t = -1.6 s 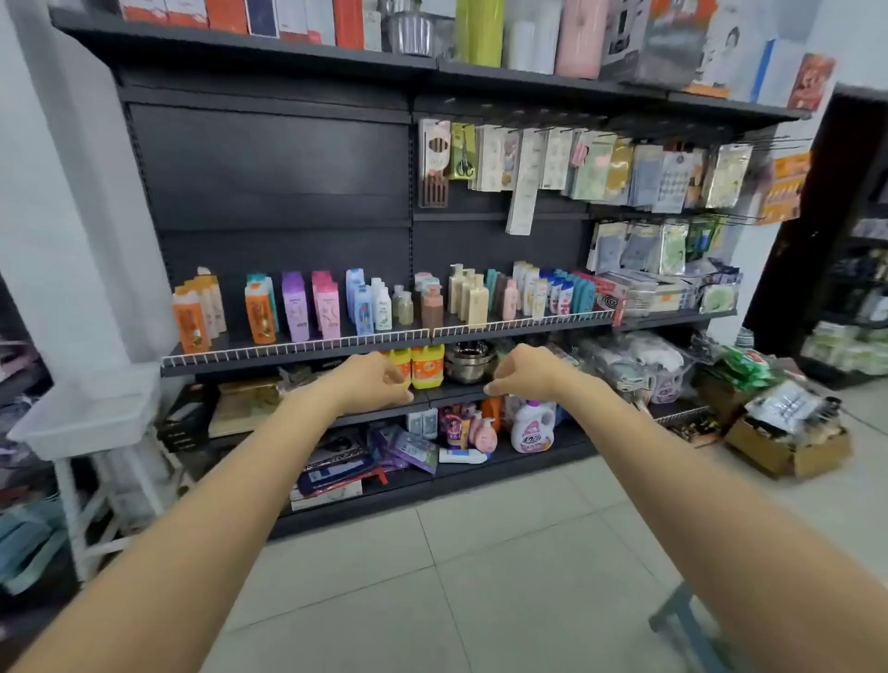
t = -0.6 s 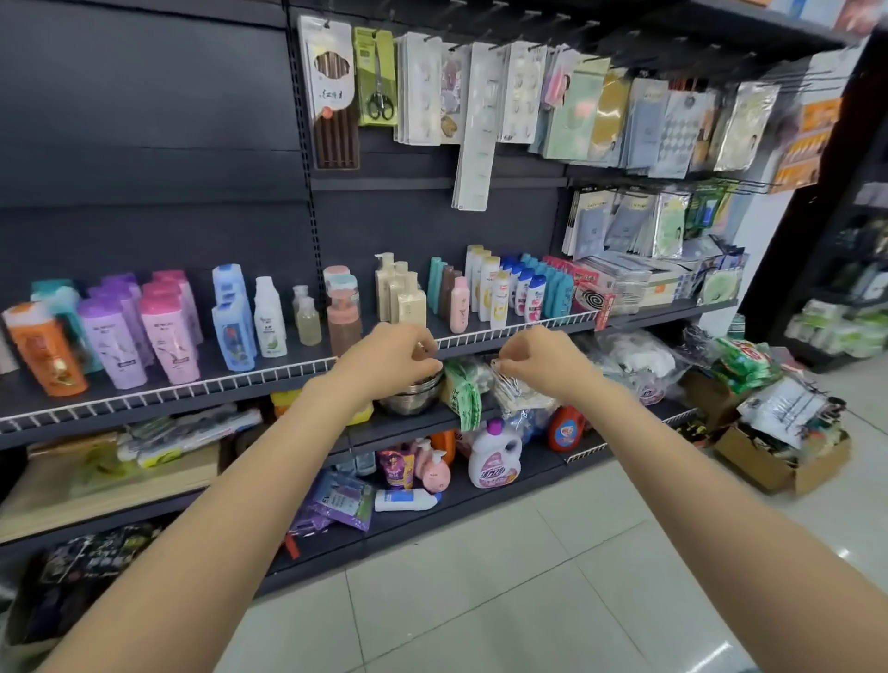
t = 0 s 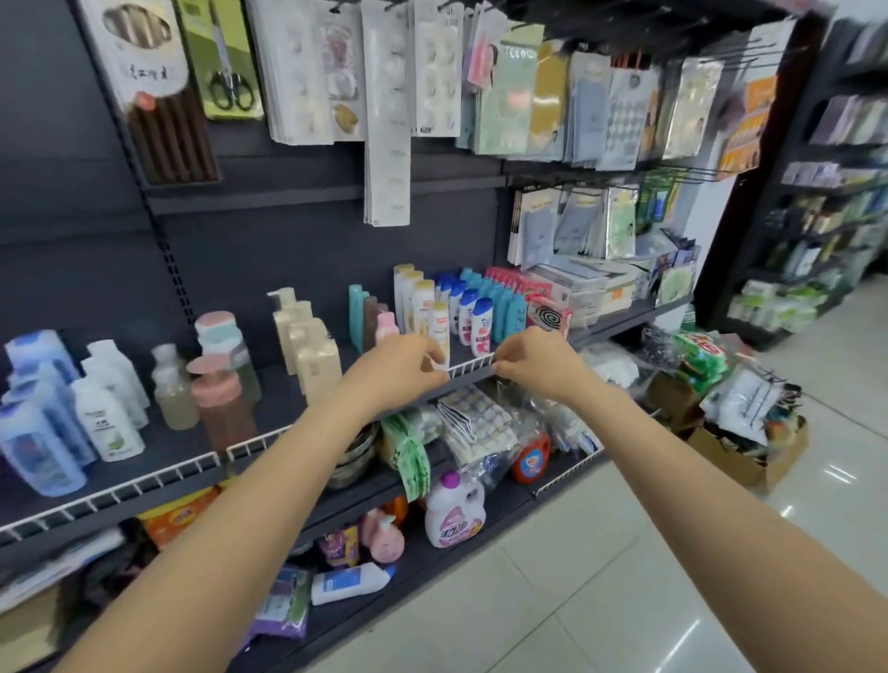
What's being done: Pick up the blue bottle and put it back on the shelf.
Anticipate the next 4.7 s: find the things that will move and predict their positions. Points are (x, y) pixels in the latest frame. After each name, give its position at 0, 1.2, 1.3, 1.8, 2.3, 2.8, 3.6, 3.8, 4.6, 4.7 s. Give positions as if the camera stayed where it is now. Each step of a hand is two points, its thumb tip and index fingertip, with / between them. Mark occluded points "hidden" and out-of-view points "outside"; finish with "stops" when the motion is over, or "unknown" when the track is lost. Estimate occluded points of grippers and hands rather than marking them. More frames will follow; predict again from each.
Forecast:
turquoise blue shampoo bottle: hidden (469, 278) (469, 278) (469, 278) (469, 278) (468, 278) (475, 237) stops
left hand: (448, 373)/(445, 362) (503, 260)/(497, 260) (496, 256)/(490, 256) (465, 256)/(462, 257) (453, 267)/(446, 267) (447, 271)/(441, 268) (461, 251)/(452, 250) (456, 236)/(453, 246) (469, 235)/(453, 224) (469, 237)/(456, 222)
right hand: (491, 363)/(492, 357) (535, 254)/(530, 256) (525, 250)/(520, 251) (492, 250)/(485, 249) (475, 260)/(468, 259) (467, 270)/(459, 266) (476, 223)/(473, 219) (486, 213)/(483, 209) (484, 233)/(476, 232) (485, 234)/(476, 231)

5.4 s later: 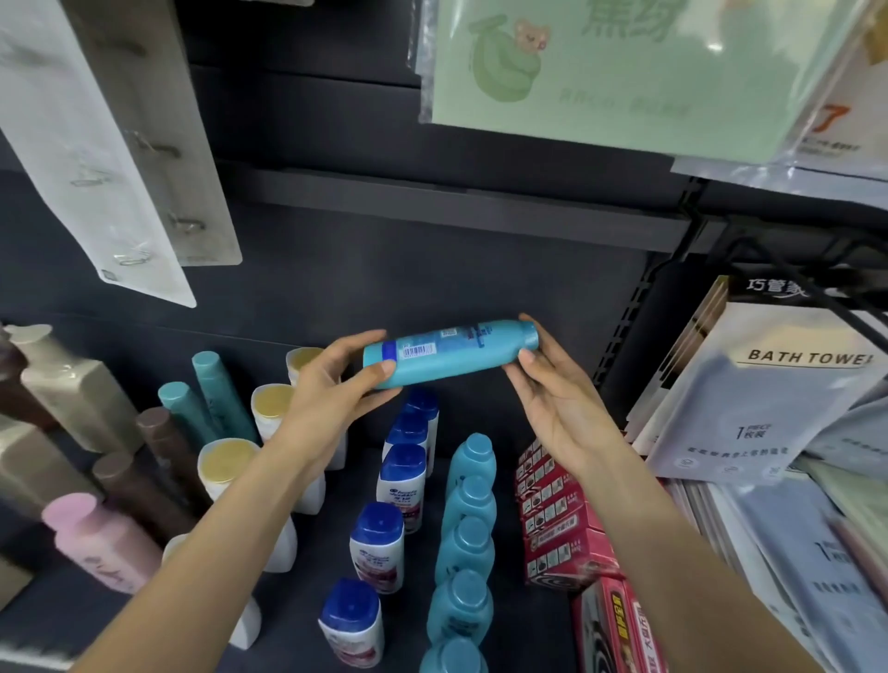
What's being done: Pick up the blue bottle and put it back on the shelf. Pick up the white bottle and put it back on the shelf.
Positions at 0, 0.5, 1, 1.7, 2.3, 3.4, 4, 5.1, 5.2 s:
turquoise blue shampoo bottle: (451, 352) (464, 350) (503, 361) (479, 421) (477, 432) stops
turquoise blue shampoo bottle: (473, 462) (473, 462) (473, 462) (473, 462) (473, 462) (489, 451) (507, 461) outside outside
left hand: (390, 364)/(388, 336) (403, 346)/(408, 348) (420, 399)/(420, 381) (419, 415)/(428, 387) (419, 415)/(426, 386) (422, 445)/(429, 415) (405, 441)/(419, 466) outside outside
right hand: (520, 352)/(512, 319) (533, 321)/(527, 326) (515, 325)/(527, 310) (468, 406)/(478, 382) (466, 413)/(475, 389) (499, 425)/(502, 400) (635, 446)/(628, 413) (429, 628)/(429, 549) (419, 639)/(420, 552)

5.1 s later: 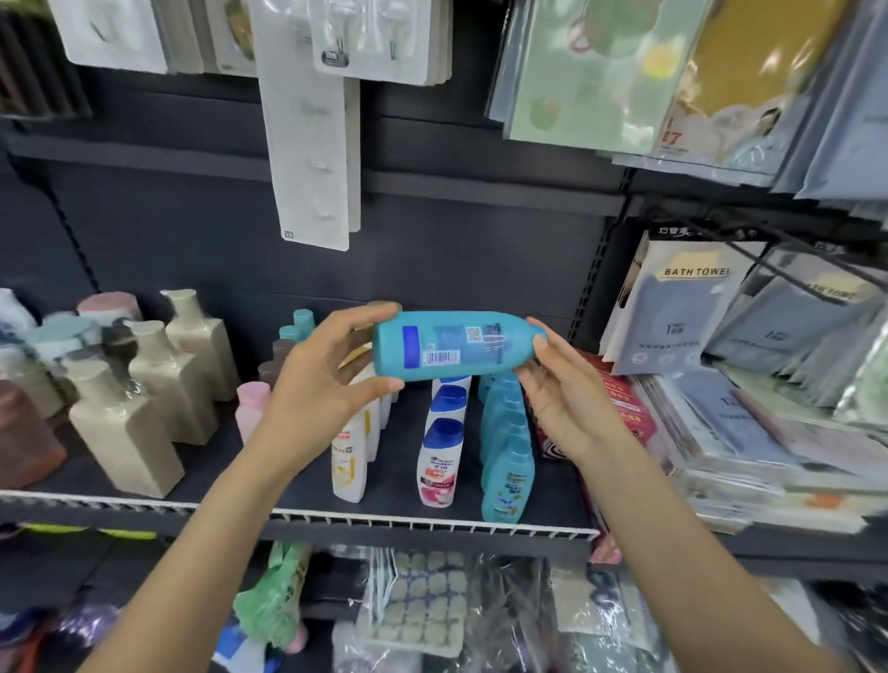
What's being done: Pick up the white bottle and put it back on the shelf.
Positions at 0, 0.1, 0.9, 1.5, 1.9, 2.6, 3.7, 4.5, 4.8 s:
turquoise blue shampoo bottle: (457, 346) (452, 345) (481, 350) (547, 305) (518, 342) (509, 356) (523, 341) stops
turquoise blue shampoo bottle: (502, 407) (502, 407) (502, 407) (502, 407) (502, 407) (502, 407) (516, 341) (515, 313) (507, 311)
left hand: (399, 386)/(401, 311) (395, 390)/(396, 315) (408, 350)/(429, 364) (478, 342)/(476, 338) (463, 362)/(463, 349) (464, 359)/(458, 341) (475, 359)/(470, 344) (477, 310)/(476, 293) (477, 326)/(468, 275)
right hand: (531, 338)/(522, 320) (530, 335)/(521, 314) (542, 334)/(539, 319) (552, 294)/(560, 283) (505, 339)/(512, 328) (498, 363)/(501, 352) (526, 306)/(527, 293) (572, 299)/(567, 289) (566, 311)/(551, 303)

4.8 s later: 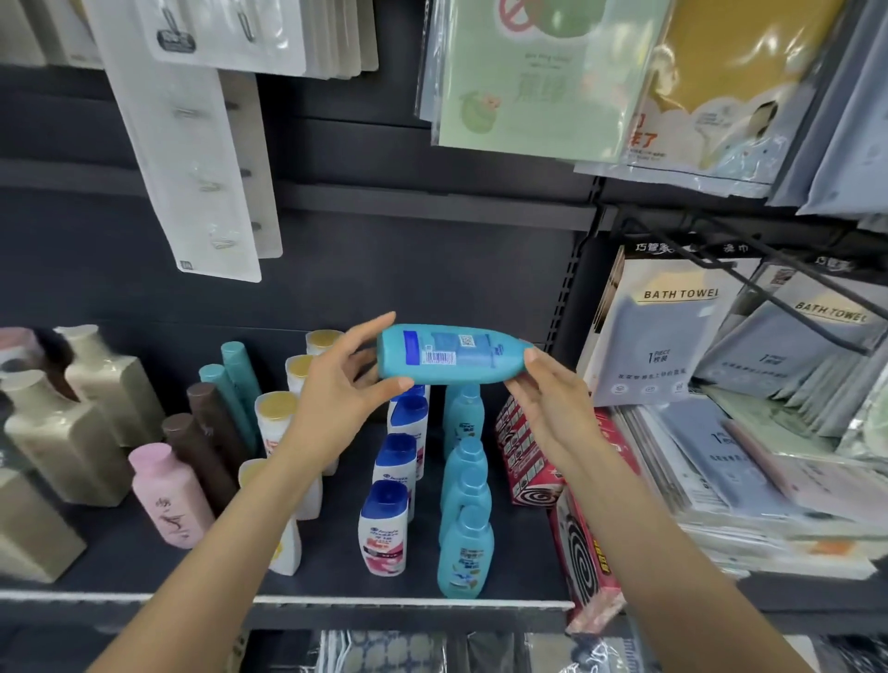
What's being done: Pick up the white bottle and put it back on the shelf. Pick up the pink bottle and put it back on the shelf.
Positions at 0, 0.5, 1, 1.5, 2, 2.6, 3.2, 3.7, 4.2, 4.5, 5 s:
turquoise blue shampoo bottle: (455, 354) (446, 352) (439, 351) (462, 356) (467, 407) (463, 428) (459, 441) stops
turquoise blue shampoo bottle: (466, 468) (466, 468) (466, 468) (466, 468) (466, 468) (466, 468) (463, 467) (466, 446) (471, 373) (460, 363) (446, 372)
left hand: (410, 382)/(399, 318) (398, 389)/(396, 322) (373, 343)/(381, 354) (404, 373)/(409, 378) (410, 428)/(416, 394) (412, 427)/(414, 395) (405, 444)/(408, 421) (407, 443)/(409, 418) (410, 370)/(419, 400) (397, 364)/(406, 364) (398, 413)/(410, 352)
right hand: (525, 353)/(510, 341) (513, 357)/(505, 338) (496, 355)/(495, 327) (491, 331)/(502, 324) (462, 392)/(472, 371) (464, 429)/(468, 405) (463, 451)/(465, 428) (472, 417)/(474, 397) (534, 342)/(529, 332) (530, 356)/(525, 332) (494, 373)/(491, 356)

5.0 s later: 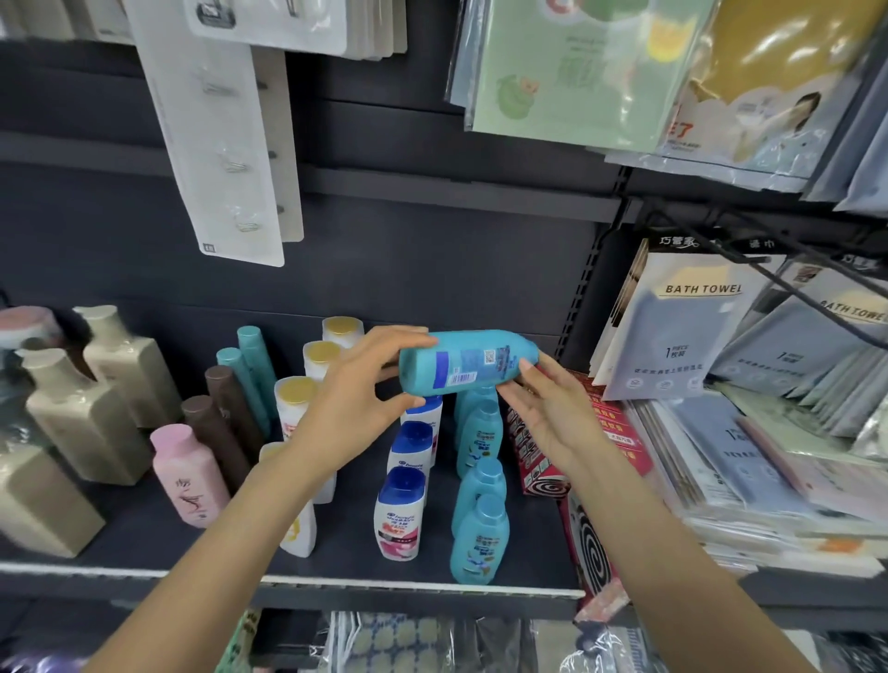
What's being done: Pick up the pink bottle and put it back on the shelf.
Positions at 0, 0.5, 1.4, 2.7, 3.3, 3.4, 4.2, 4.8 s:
turquoise blue shampoo bottle: (468, 361) (462, 356) (496, 383) (479, 454) (470, 475) stops
turquoise blue shampoo bottle: (480, 494) (480, 494) (480, 494) (480, 494) (480, 487) (479, 483) (479, 395) (457, 413)
left hand: (422, 399)/(438, 339) (405, 367)/(404, 337) (417, 436)/(416, 415) (424, 460)/(421, 419) (415, 463)/(413, 423) (415, 463)/(415, 424) (404, 382)/(424, 407) (394, 459)/(408, 372)
right hand: (516, 363)/(512, 346) (526, 348)/(510, 341) (516, 354)/(523, 335) (486, 437)/(488, 413) (480, 472)/(481, 447) (482, 461)/(483, 436) (565, 372)/(559, 353) (532, 422)/(523, 404)

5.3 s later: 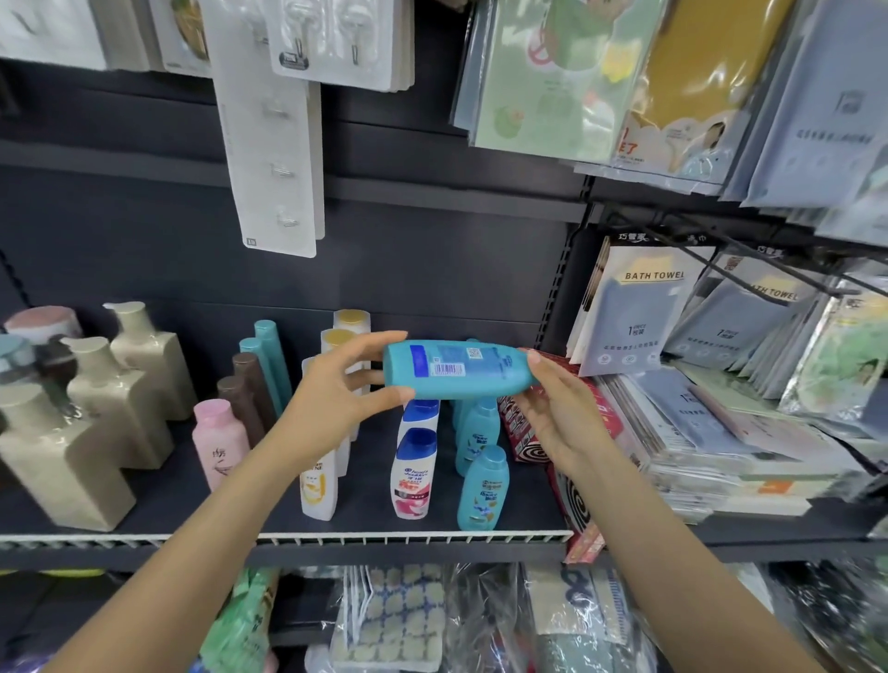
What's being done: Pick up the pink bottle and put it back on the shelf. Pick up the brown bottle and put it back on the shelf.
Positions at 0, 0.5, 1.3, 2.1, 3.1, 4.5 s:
turquoise blue shampoo bottle: (461, 369) (475, 365) (481, 420) (477, 445) hidden (484, 476)
turquoise blue shampoo bottle: (483, 490) (483, 490) (483, 490) (483, 490) (483, 451) (472, 391)
left hand: (410, 388)/(408, 332) (409, 360)/(425, 388) (427, 439)/(427, 423) (427, 440)/(426, 425) (431, 421)/(430, 396) (444, 415)/(430, 352)
right hand: (525, 356)/(510, 350) (527, 353)/(532, 343) (481, 408)/(491, 390) (483, 440)/(489, 427) (510, 408)/(512, 401) (541, 394)/(525, 378)

